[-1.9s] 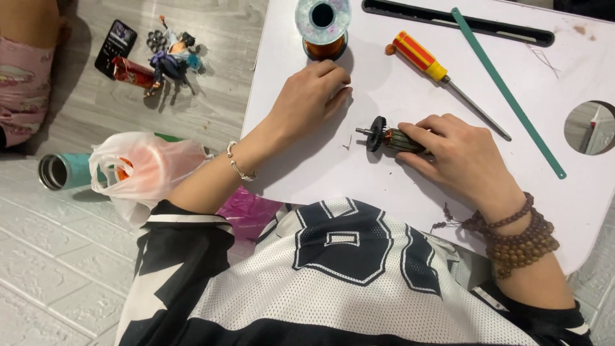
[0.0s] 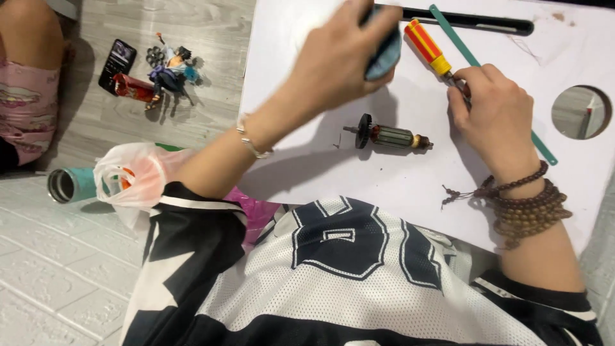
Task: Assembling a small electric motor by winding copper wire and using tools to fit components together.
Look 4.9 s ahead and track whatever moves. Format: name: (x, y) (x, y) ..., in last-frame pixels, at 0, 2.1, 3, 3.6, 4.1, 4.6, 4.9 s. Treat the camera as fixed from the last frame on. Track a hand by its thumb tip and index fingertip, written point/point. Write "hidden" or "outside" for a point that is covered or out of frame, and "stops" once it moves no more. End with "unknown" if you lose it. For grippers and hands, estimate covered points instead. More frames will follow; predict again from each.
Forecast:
blue spool of copper wire: (381, 48) hidden (379, 63) (367, 47) (368, 65) (388, 64) (407, 33)
red and yellow screwdriver: (446, 73) (450, 75) (446, 77) (420, 94) stops
right hand: (454, 90)/(460, 80) (458, 91)/(462, 80) (450, 93)/(461, 74) (373, 73)/(361, 5) (372, 92)/outside (389, 84)/(380, 25) (408, 58)/outside

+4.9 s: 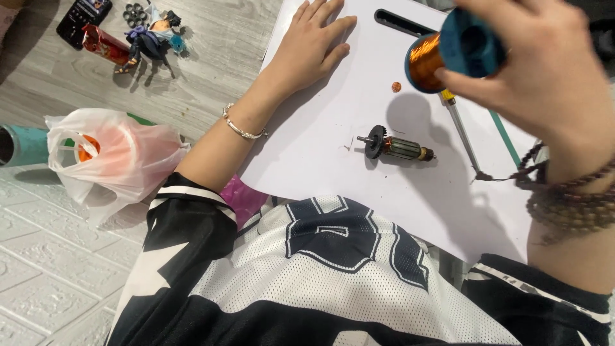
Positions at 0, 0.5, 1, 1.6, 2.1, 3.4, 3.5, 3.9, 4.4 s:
blue spool of copper wire: (450, 53) (424, 82) (444, 61) (421, 74) (411, 71) (430, 57) (453, 41) (476, 52) (435, 68)
left hand: (347, 44)/(353, 21) (346, 46)/(353, 22) (347, 45)/(355, 21) (347, 47)/(353, 20) (348, 45)/(352, 23) (385, 84)/(386, 76) (390, 84)/(396, 67) (407, 73)/(400, 91) (425, 63)/(432, 44)
right hand: (441, 76)/outside (424, 96)/(421, 51) (424, 94)/(439, 13) (421, 94)/(420, 35) (404, 94)/(420, 34) (422, 63)/(443, 12) (439, 48)/(468, 0) (460, 54)/(492, 7) (415, 82)/(444, 27)

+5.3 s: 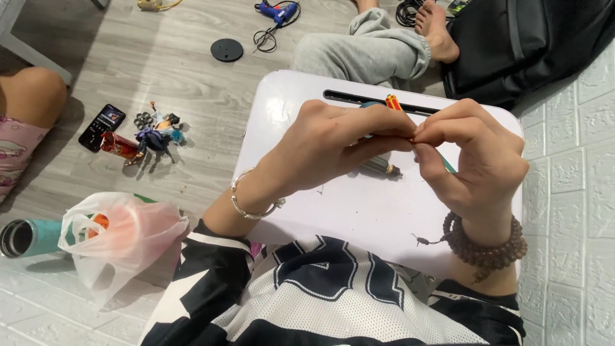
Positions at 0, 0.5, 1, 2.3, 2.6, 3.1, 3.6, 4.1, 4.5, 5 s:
small copper wire coil: (414, 140) (421, 135) (415, 124) (410, 149) (412, 141) (411, 143) (416, 148) stops
left hand: (408, 144)/(409, 131) (408, 143)/(414, 133) (395, 128)/(397, 121) (399, 157)/(396, 144) (401, 145)/(397, 142) (402, 143)/(390, 154) (406, 151)/(395, 153) (406, 150)/(401, 154) stops
right hand: (418, 137)/(423, 134) (428, 132)/(432, 133) (425, 125)/(430, 130) (412, 141)/(417, 143) (416, 140)/(419, 142) (413, 140)/(417, 146) (415, 148)/(421, 149) (412, 151)/(422, 151) (420, 144)/(422, 149) (415, 146)/(422, 149)

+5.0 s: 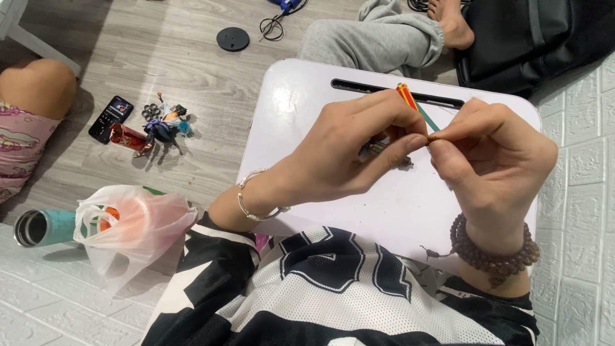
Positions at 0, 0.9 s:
left hand: (421, 139)/(417, 140) (426, 155)/(429, 142)

